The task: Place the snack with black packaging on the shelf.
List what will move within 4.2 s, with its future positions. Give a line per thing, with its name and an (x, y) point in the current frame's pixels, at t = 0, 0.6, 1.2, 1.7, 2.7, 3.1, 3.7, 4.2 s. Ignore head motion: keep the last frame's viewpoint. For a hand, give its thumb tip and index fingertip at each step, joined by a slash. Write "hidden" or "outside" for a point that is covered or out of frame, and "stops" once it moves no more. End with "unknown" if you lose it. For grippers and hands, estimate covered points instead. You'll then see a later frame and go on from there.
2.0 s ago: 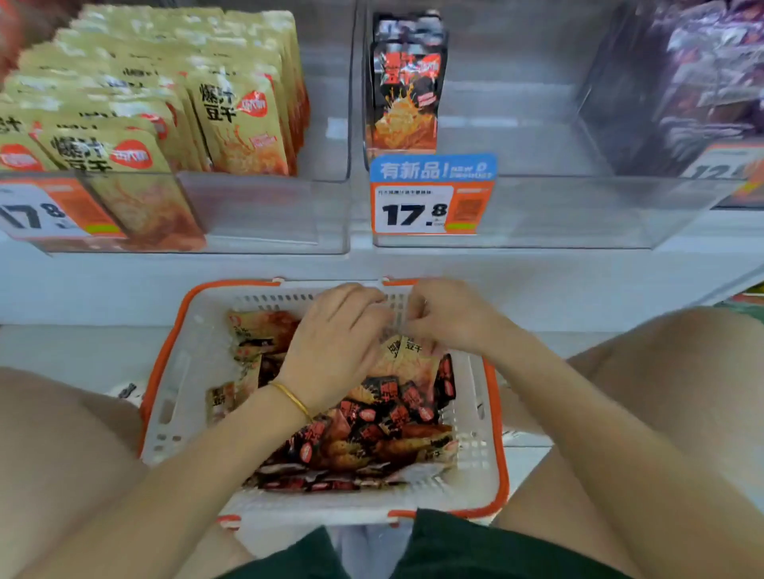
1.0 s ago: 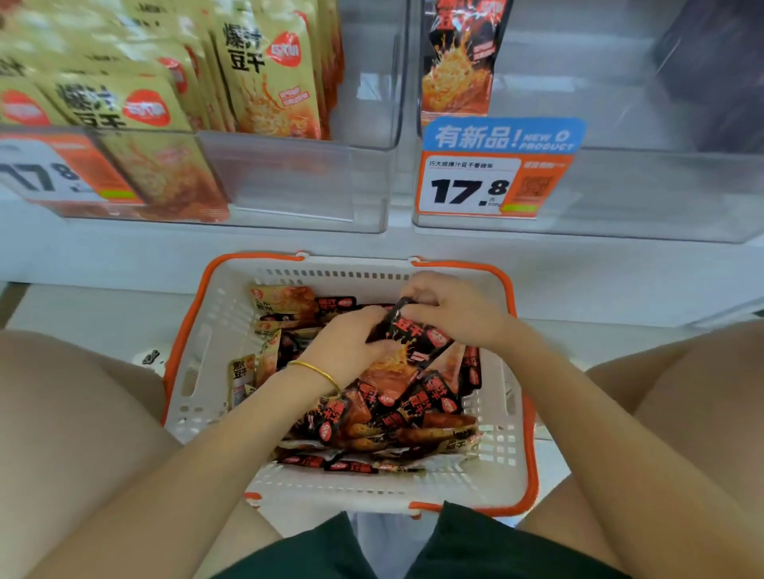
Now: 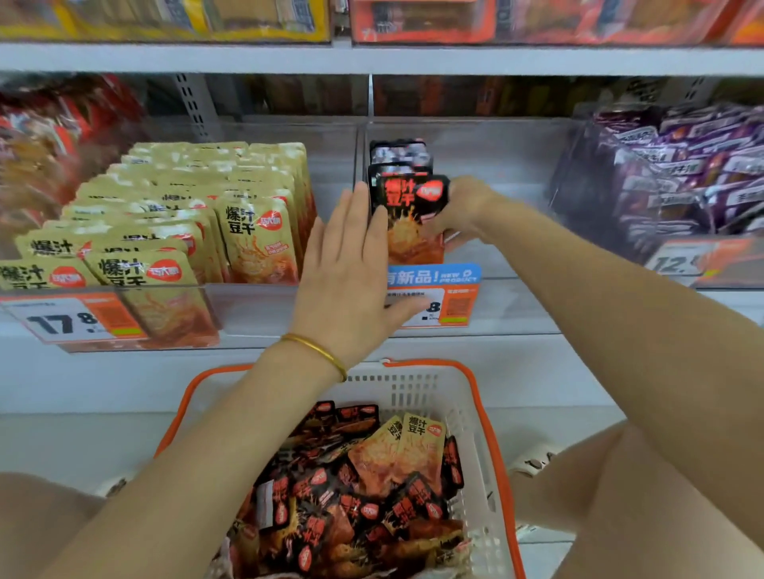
black snack packet: (413, 510) (413, 510) (413, 510) (401, 507) (395, 416) (478, 191) (404, 209) (406, 215)
left hand: (426, 295)/(375, 210) (409, 304)/(372, 209) (419, 335)/(414, 291) (362, 446)/(360, 429) (386, 399)/(382, 394) (404, 271)/(373, 221) (408, 304)/(368, 199) (409, 303)/(369, 200)
right hand: (422, 239)/(416, 221) (401, 228)/(419, 237) (457, 241)/(505, 222) (408, 504)/(401, 473) (408, 412)/(394, 393) (482, 185)/(485, 187) (412, 226)/(428, 231) (412, 225)/(441, 231)

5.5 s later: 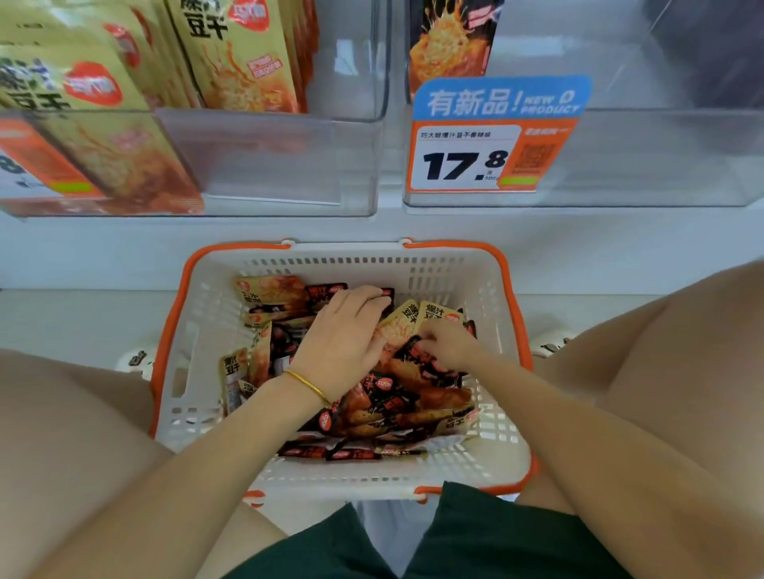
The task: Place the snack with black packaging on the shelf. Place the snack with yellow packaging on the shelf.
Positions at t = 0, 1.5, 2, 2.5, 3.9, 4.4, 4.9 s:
black snack packet: (420, 368) (464, 34) (454, 29) (461, 13) stops
yellow snack packet: (439, 315) (439, 315) (439, 315) (439, 315) (398, 320) (369, 321) outside
left hand: (377, 340)/(383, 300) (465, 152)/outside (464, 154)/outside (453, 258)/(452, 199) (380, 318)/(365, 294) (356, 274)/(352, 244) (132, 52)/outside
right hand: (419, 342)/(430, 348) (469, 47)/(488, 50) (465, 35)/(503, 32) (516, 154)/(595, 160) (427, 305)/(428, 305) (382, 322)/(370, 306) outside

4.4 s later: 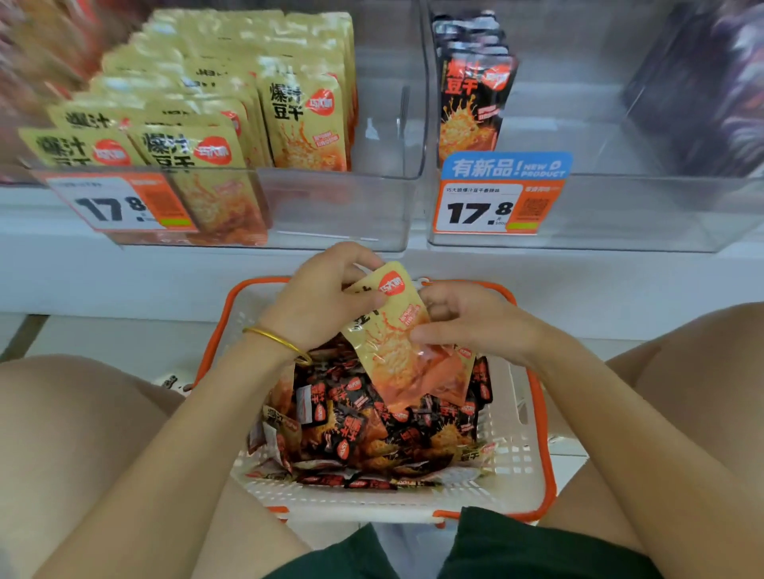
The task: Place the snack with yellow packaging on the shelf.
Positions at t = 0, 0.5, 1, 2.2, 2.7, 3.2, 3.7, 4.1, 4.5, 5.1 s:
yellow snack packet: (395, 337) (313, 28) (317, 128) (301, 133) (301, 133) (301, 133) (301, 133) (301, 133) (301, 133) hidden
yellow snack packet: (451, 372) (451, 372) (451, 372) (451, 372) (449, 355) (420, 350) (368, 340) (312, 263) (305, 66) (307, 130)
left hand: (387, 295)/(386, 269) (248, 128)/(226, 92) (257, 141)/(239, 107) (375, 338)/(384, 319) (362, 343)/(367, 330) (380, 318)/(371, 328) (347, 332)/(350, 295) (190, 173)/(186, 148) (234, 161)/(211, 111) (245, 153)/(218, 97)
right hand: (408, 335)/(399, 320) (319, 58)/(317, 37) (308, 159)/(336, 146) (448, 343)/(441, 341) (439, 385)/(445, 352) (415, 337)/(399, 323) (385, 335)/(375, 329) (330, 247)/(312, 242) (312, 55)/(324, 40) (309, 147)/(337, 144)

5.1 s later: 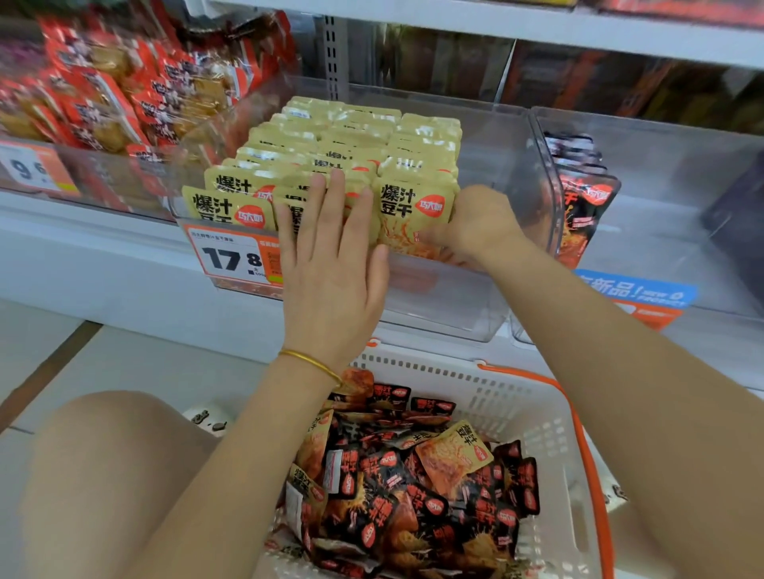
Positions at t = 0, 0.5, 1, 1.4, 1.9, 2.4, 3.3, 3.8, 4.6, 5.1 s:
yellow snack packet: (452, 457) (452, 457) (452, 457) (449, 449) (454, 428) (444, 378) (404, 225) (404, 234) stops
yellow snack packet: (315, 442) (315, 442) (315, 442) (315, 442) (315, 442) (315, 442) (315, 442) (315, 442) (317, 426) (361, 430)
left hand: (374, 238)/(360, 187) (400, 291)/(407, 250) (434, 409)/(437, 398) (424, 411)/(426, 405) (453, 414)/(434, 381) (421, 318)/(423, 308) (379, 260)/(365, 197) (339, 361)/(348, 353) (316, 470)/(318, 458) (407, 449)/(409, 457)
right hand: (413, 231)/(436, 231) (438, 203)/(484, 178) (475, 463)/(473, 459) (454, 468)/(452, 453) (471, 424)/(474, 434) (474, 370)/(472, 340) (407, 233)/(456, 193) (389, 378)/(415, 364) (423, 425)/(429, 433) (413, 409)/(396, 443)

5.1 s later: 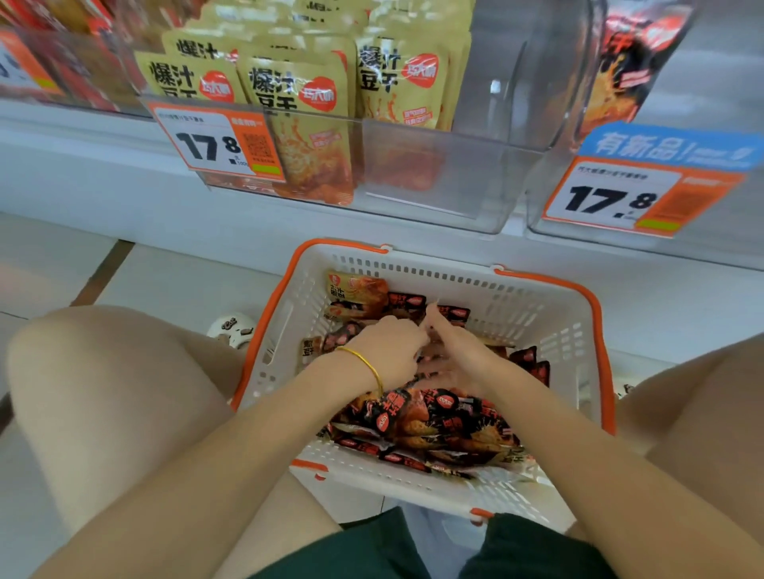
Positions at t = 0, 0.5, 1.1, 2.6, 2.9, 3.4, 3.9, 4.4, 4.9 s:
yellow snack packet: (368, 331) (443, 335) outside (409, 118) (409, 118) (409, 118) (409, 118) (409, 118) hidden
yellow snack packet: hidden hidden hidden hidden (330, 384) (343, 386) (420, 339) outside (403, 117)
left hand: (413, 347)/(416, 355) (367, 175)/(387, 137) (342, 134)/(343, 64) (347, 259)/(361, 258) (319, 342)/(339, 344) (336, 354)/(342, 362) (400, 280)/(421, 278) (340, 155)/(343, 80) (349, 166)/(354, 101)
right hand: (420, 310)/(403, 342) (459, 312)/(450, 313) outside (401, 315)/(401, 308) (396, 356)/(392, 354) (422, 349)/(417, 347) (429, 322)/(422, 319) outside (428, 91)/(444, 74)

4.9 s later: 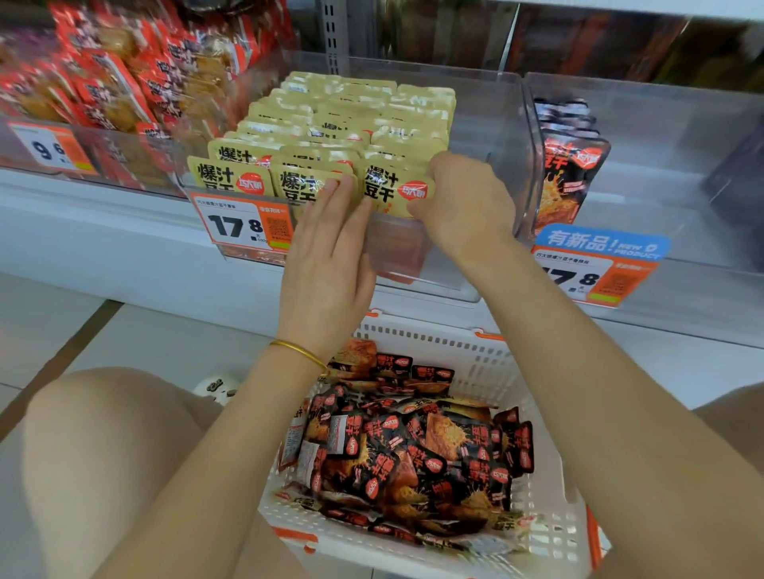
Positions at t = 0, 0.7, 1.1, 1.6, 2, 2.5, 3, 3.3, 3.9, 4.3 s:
yellow snack packet: hidden hidden hidden hidden (380, 380) (433, 304) (399, 166) (396, 219) stops
yellow snack packet: (355, 358) (355, 358) (355, 358) (355, 358) (355, 358) (355, 358) (355, 358) (355, 358) (355, 358) (361, 343)
left hand: (355, 246)/(361, 198) (329, 295)/(346, 285) (302, 422)/(304, 407) (312, 417)/(311, 420) (367, 357)/(378, 356) (354, 251)/(368, 198) (349, 250)/(358, 193) (346, 252)/(354, 193) (328, 343)/(342, 329) (345, 361)/(358, 347)
right hand: (417, 192)/(429, 181) (419, 275)/(419, 263) (389, 395)/(385, 389) (400, 394)/(396, 390) (368, 391)/(380, 377) (458, 289)/(448, 293) (423, 177)/(429, 166) (422, 192)/(440, 191) (403, 325)/(395, 314) (415, 360)/(409, 352)

